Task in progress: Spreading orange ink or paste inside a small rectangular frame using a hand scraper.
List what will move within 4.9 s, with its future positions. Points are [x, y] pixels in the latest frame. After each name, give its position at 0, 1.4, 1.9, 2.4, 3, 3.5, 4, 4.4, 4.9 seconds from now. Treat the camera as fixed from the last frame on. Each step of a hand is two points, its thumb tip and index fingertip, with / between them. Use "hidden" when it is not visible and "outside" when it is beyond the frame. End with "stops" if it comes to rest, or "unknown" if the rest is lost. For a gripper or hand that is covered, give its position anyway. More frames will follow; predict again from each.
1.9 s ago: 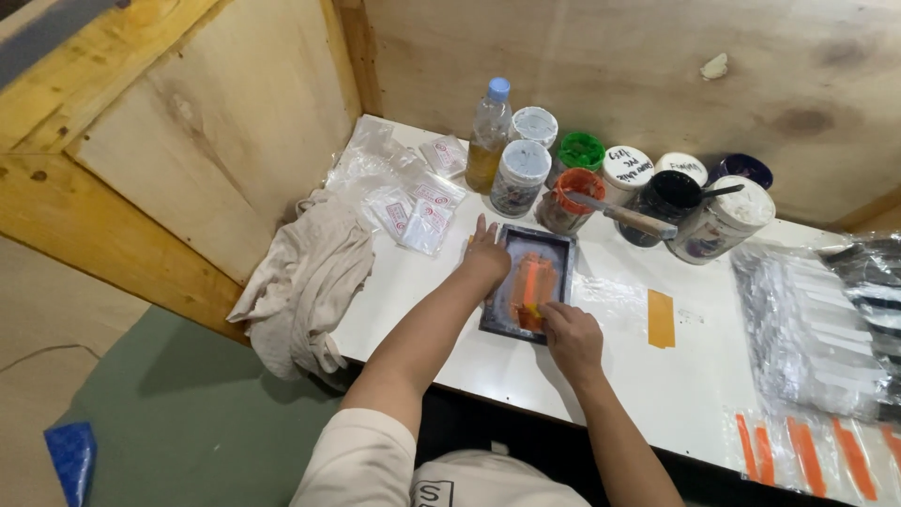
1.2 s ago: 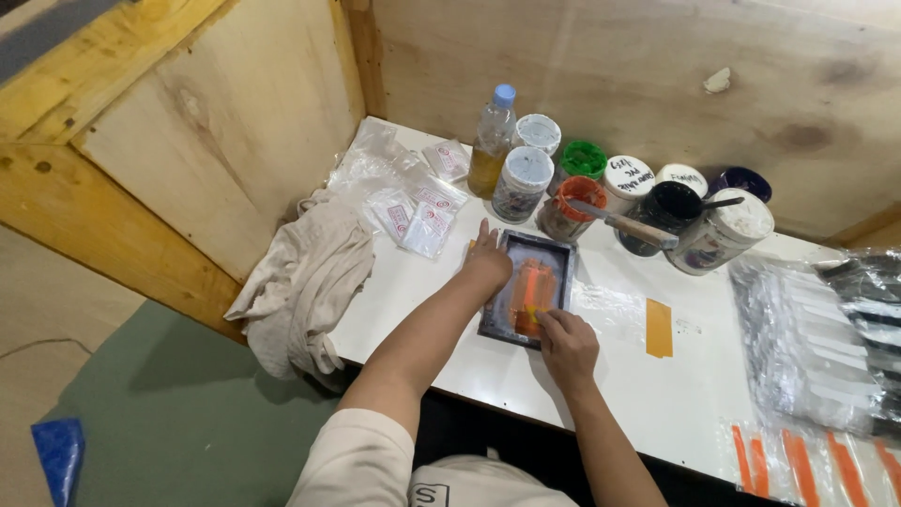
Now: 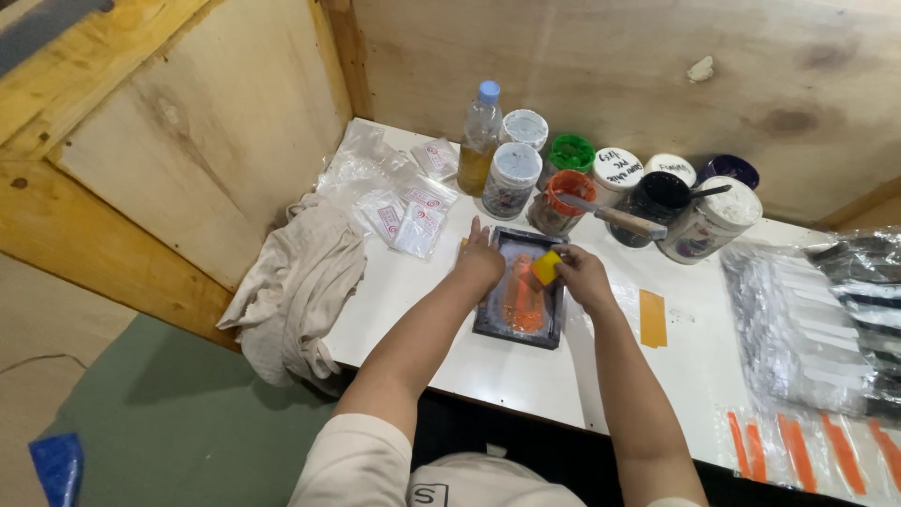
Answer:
small yellow hand scraper: [545, 268] [526, 284] [520, 308] [530, 322] [525, 322] [545, 284] [531, 258] stops
left hand: [475, 290]/[497, 257] [474, 284]/[497, 255] [472, 279]/[495, 261] [473, 275]/[494, 257] [474, 277]/[495, 258] [477, 276]/[494, 257] [493, 271]/[498, 259] stops
right hand: [557, 264]/[554, 246] [533, 273]/[521, 263] [530, 312]/[515, 300] [543, 320]/[533, 319] [537, 320]/[530, 317] [561, 277]/[555, 261] [544, 250]/[537, 238] [543, 244]/[534, 230] [536, 243]/[526, 233]

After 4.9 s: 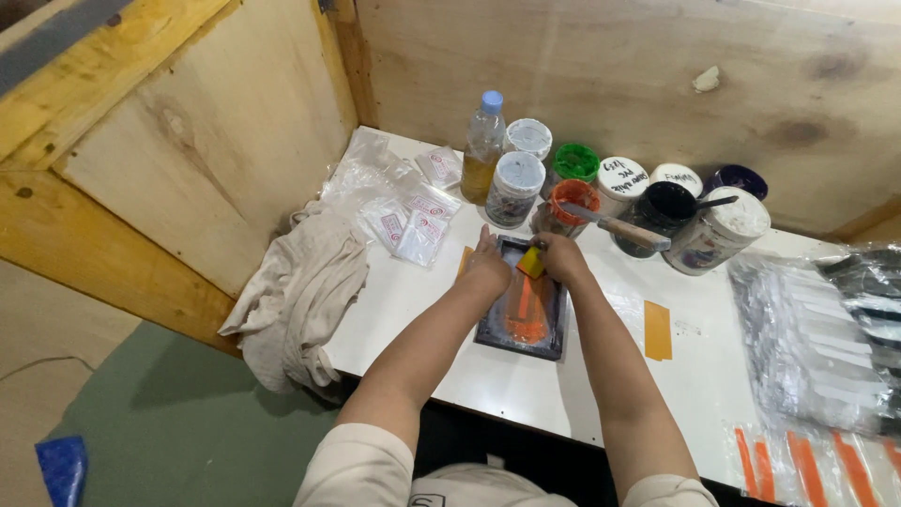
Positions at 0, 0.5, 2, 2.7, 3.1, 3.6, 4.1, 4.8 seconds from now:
small yellow hand scraper: [531, 262] [526, 279] [525, 303] [526, 336] [533, 340] stops
left hand: [492, 284]/[503, 268] [493, 286]/[500, 269] [499, 290]/[501, 265] [488, 294]/[502, 263] [472, 306]/[490, 272] [488, 310]/[477, 301] stops
right hand: [540, 254]/[530, 243] [535, 266]/[522, 259] [530, 304]/[513, 293] [532, 341]/[527, 336] [582, 320]/[578, 301] [584, 319]/[576, 310] stops

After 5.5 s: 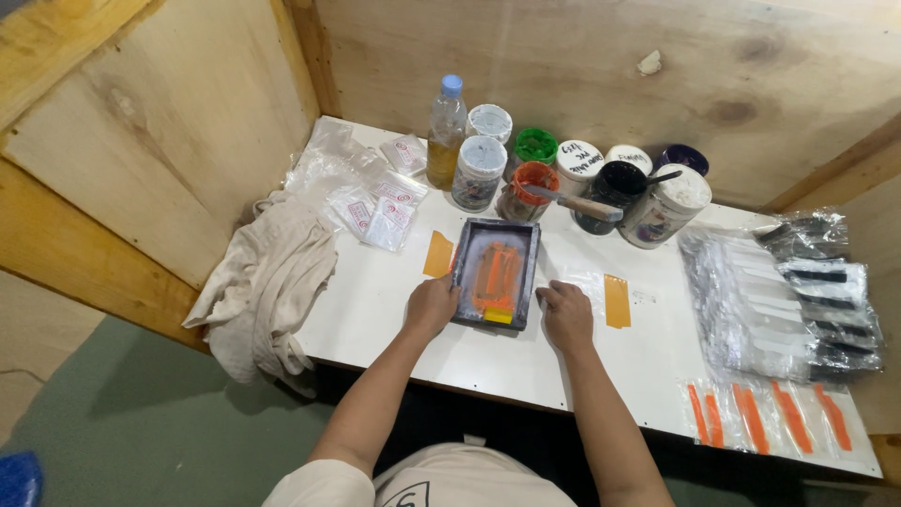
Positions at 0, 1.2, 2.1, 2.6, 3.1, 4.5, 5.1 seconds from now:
small dark rectangular screen-printing frame: [496, 273] [579, 322] [541, 288] stops
left hand: [454, 290]/[448, 283] [536, 333]/[529, 331] [511, 341]/[501, 299] [503, 337]/[508, 323] stops
right hand: [551, 298]/[537, 291] [629, 343]/[623, 338] [572, 320]/[572, 302] [571, 322]/[567, 306] [569, 319]/[563, 307] [569, 324]/[562, 316] [569, 323]/[562, 316]

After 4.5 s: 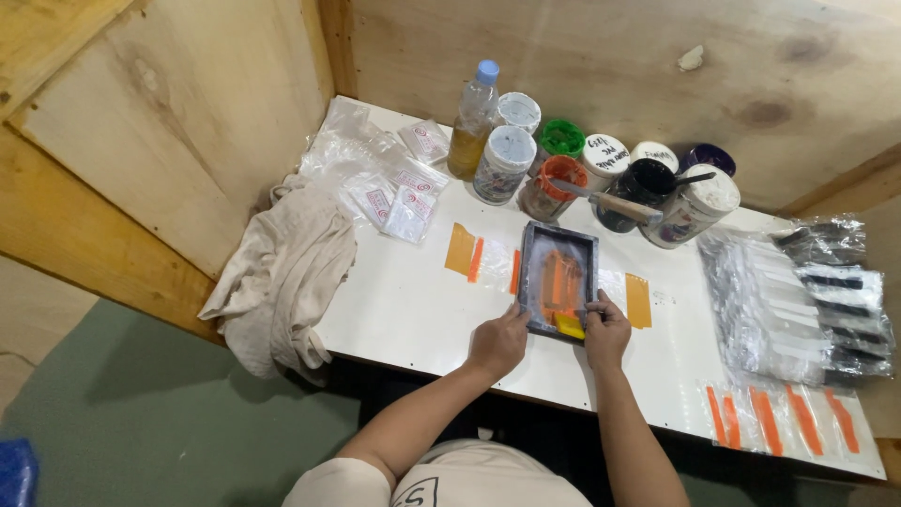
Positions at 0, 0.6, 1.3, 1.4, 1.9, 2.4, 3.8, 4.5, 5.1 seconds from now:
small yellow hand scraper: [569, 325] [569, 325] [569, 325] [569, 325] [569, 325] [565, 326] [566, 303] [551, 313] [558, 256]
left hand: [522, 329]/[526, 317] [523, 329]/[527, 319] [524, 332]/[527, 319] [524, 332]/[527, 319] [511, 320]/[516, 299] [535, 324]/[534, 257] [512, 322]/[519, 263] [518, 323]/[525, 258] [502, 306]/[525, 252]
right hand: [588, 319]/[581, 311] [588, 318]/[582, 310] [587, 319]/[580, 311] [587, 319]/[580, 310] [595, 314]/[596, 306] [568, 346]/[568, 327] [579, 307]/[572, 295] [562, 318]/[558, 307] [569, 256]/[565, 249]

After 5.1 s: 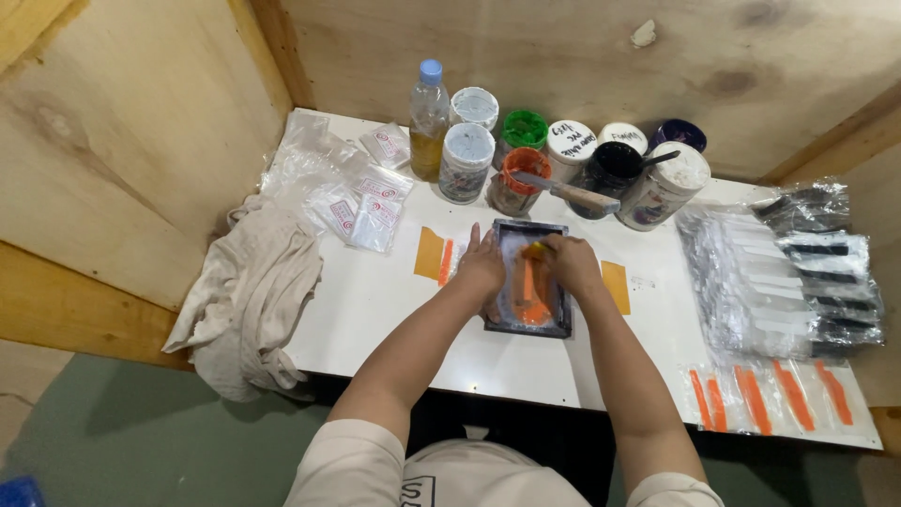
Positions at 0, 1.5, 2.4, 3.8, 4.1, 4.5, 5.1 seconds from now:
small yellow hand scraper: [535, 251] [531, 266] [530, 274] [537, 263] [530, 290] [531, 267] [538, 293]
left hand: [477, 310]/[497, 252] [475, 300]/[497, 249] [477, 298]/[497, 248] [479, 286]/[497, 250] [485, 285]/[499, 248] [477, 307]/[498, 247] [496, 322]/[496, 249]
right hand: [546, 250]/[542, 244] [539, 275]/[543, 277] [535, 281]/[538, 285] [543, 266]/[549, 269] [542, 300]/[543, 296] [540, 276]/[542, 274] [555, 298]/[553, 296]

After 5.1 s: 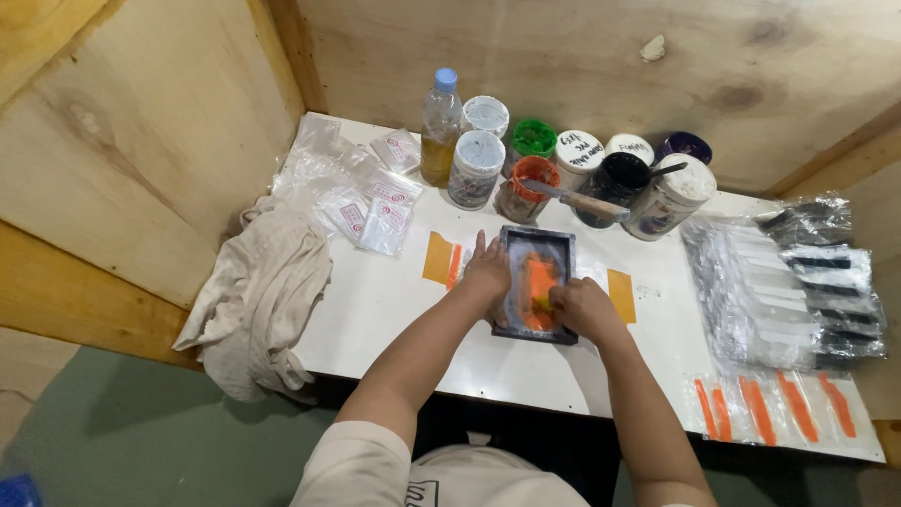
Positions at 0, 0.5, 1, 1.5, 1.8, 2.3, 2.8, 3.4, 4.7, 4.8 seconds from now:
small yellow hand scraper: [543, 303] [538, 313] [535, 260] [534, 319] [541, 266] [537, 312] [535, 293] [534, 259] [533, 261] [531, 269]
left hand: [504, 331]/[504, 258] [490, 320]/[507, 258] [495, 285]/[510, 257] [502, 322]/[507, 260] [485, 314]/[506, 257] [483, 317]/[506, 257] [488, 319]/[505, 256] [490, 309]/[508, 254] [491, 304]/[507, 255] [497, 294]/[508, 255]
right hand: [561, 309]/[559, 306] [551, 320]/[551, 319] [545, 267]/[542, 261] [546, 328]/[539, 328] [547, 270]/[546, 266] [545, 326]/[543, 320] [543, 302]/[539, 296] [544, 263]/[545, 262] [541, 265]/[540, 267] [538, 276]/[539, 279]

